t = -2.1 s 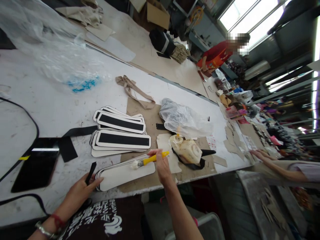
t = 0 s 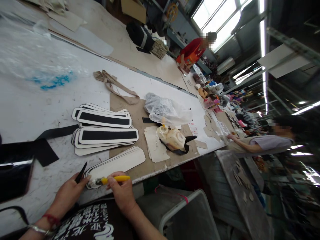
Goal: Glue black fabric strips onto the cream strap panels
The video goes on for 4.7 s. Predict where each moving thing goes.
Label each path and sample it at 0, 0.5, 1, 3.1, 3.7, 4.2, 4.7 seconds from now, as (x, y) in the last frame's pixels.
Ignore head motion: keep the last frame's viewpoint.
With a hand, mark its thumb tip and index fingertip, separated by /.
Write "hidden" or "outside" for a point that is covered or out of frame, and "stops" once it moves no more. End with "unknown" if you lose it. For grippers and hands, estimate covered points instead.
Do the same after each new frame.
yellow-handled glue brush: (111, 179) (145, 165) (101, 167) (131, 160) (100, 173) stops
bunch of black fabric strips: (77, 177) (76, 177) (74, 185) (77, 180) (75, 184) (77, 181) (77, 182)
black fabric strip: hidden hidden hidden (128, 163) (111, 175) stops
right hand: (111, 178)/(109, 178) (143, 163)/(141, 161) (85, 176)/(90, 175) (129, 164)/(130, 164) (98, 179)/(103, 174) stops

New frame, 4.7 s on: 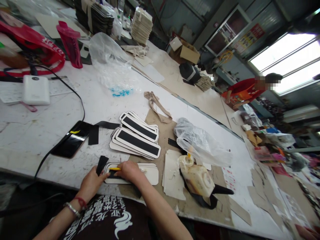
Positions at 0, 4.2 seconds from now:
yellow-handled glue brush: (117, 169) (162, 175)
black fabric strip: (124, 176) (132, 173)
right hand: (115, 175)/(118, 172) (158, 175)/(160, 177)

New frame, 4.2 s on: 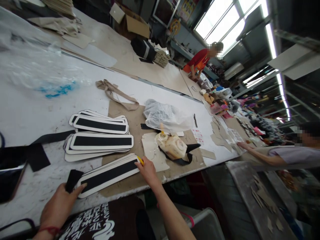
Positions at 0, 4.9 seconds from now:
yellow-handled glue brush: (142, 161) (174, 146)
black fabric strip: (109, 175) (102, 141)
right hand: (137, 163)/(140, 164) (172, 142)/(170, 144)

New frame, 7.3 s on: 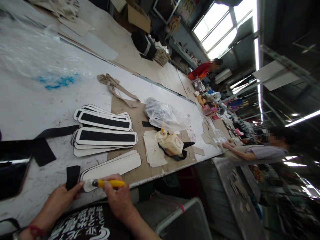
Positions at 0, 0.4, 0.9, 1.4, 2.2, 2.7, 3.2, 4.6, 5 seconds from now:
yellow-handled glue brush: (106, 183) (125, 168) (97, 174) (102, 173) (136, 162) (108, 176) (101, 170) (137, 158) (136, 158)
bunch of black fabric strips: (72, 180) (50, 186) (70, 188) (70, 186) (85, 199) (66, 189) (71, 183) (75, 177) (76, 177)
black fabric strip: hidden hidden hidden (88, 172) (113, 181) (105, 183) (104, 176) (109, 171) (109, 171)
left hand: (86, 180)/(79, 191) (66, 179)/(73, 185) (88, 187)/(89, 198) (85, 179)/(91, 182) (94, 200)/(91, 211) (81, 186)/(78, 186) (87, 181)/(83, 186) (90, 176)/(80, 188) (90, 175)/(81, 190)
right hand: (108, 182)/(104, 181) (122, 162)/(118, 168) (77, 182)/(89, 183) (90, 174)/(95, 181) (133, 149)/(136, 153) (99, 182)/(105, 181) (96, 174)/(101, 173) (133, 160)/(137, 158) (133, 159)/(137, 157)

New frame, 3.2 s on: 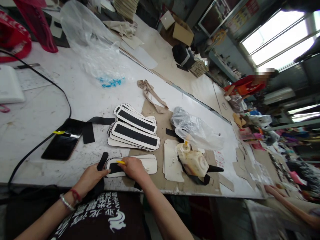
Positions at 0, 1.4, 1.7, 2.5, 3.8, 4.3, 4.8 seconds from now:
yellow-handled glue brush: (123, 163) (154, 163) (154, 162) (161, 166) (167, 156) (166, 141) (166, 156)
bunch of black fabric strips: (101, 165) (104, 160) (104, 161) (105, 161) (95, 150) (98, 155) (100, 159)
cream strap panel: (132, 165) (132, 165) (132, 165) (132, 165) (133, 147) (135, 132) (134, 133)
black fabric strip: (123, 169) (128, 166) (128, 166) (130, 166) (132, 147) (135, 132) (134, 133)
left hand: (112, 168)/(107, 171) (114, 164)/(104, 172) (114, 164)/(105, 173) (114, 167)/(107, 172) (112, 140)/(101, 148) unknown
right hand: (118, 165)/(122, 165) (151, 163)/(155, 163) (151, 163)/(155, 162) (159, 165)/(159, 167) (162, 147)/(163, 153) (159, 136)/(160, 141) (172, 147)/(162, 150)

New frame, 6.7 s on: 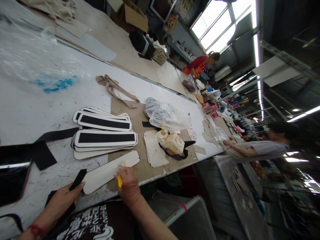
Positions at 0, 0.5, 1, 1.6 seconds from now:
yellow-handled glue brush: (120, 179) (131, 172) (130, 176) (121, 177)
right hand: (118, 175)/(116, 173) (127, 169)/(125, 170) (130, 172)/(127, 171) (119, 175)/(116, 178)

